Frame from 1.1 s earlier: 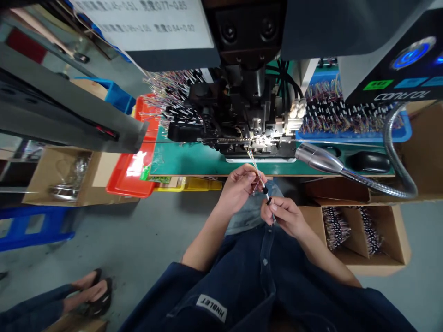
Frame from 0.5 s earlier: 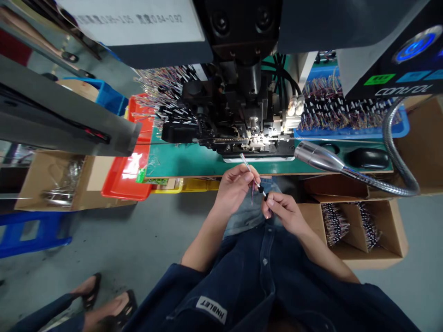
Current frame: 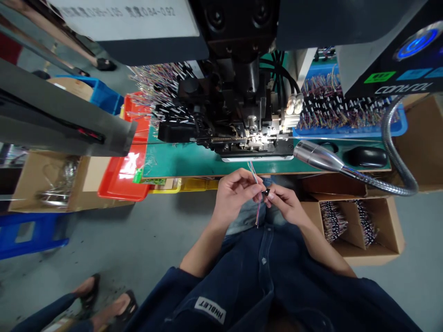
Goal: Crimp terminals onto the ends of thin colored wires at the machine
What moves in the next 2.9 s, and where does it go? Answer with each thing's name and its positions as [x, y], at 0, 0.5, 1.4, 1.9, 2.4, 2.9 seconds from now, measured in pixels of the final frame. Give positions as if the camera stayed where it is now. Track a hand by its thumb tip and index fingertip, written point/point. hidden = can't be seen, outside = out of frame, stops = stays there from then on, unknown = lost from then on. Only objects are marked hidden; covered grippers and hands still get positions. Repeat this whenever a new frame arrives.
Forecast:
left hand: [262, 184]/[257, 185] [264, 181]/[254, 184] [272, 193]/[265, 189] [266, 187]/[262, 188] [264, 186]/[258, 190] [261, 184]/[254, 188]
right hand: [267, 194]/[266, 205] [256, 208]/[266, 189] [265, 179]/[266, 182] [259, 185]/[263, 184] [257, 184]/[255, 182] [256, 183]/[252, 178]

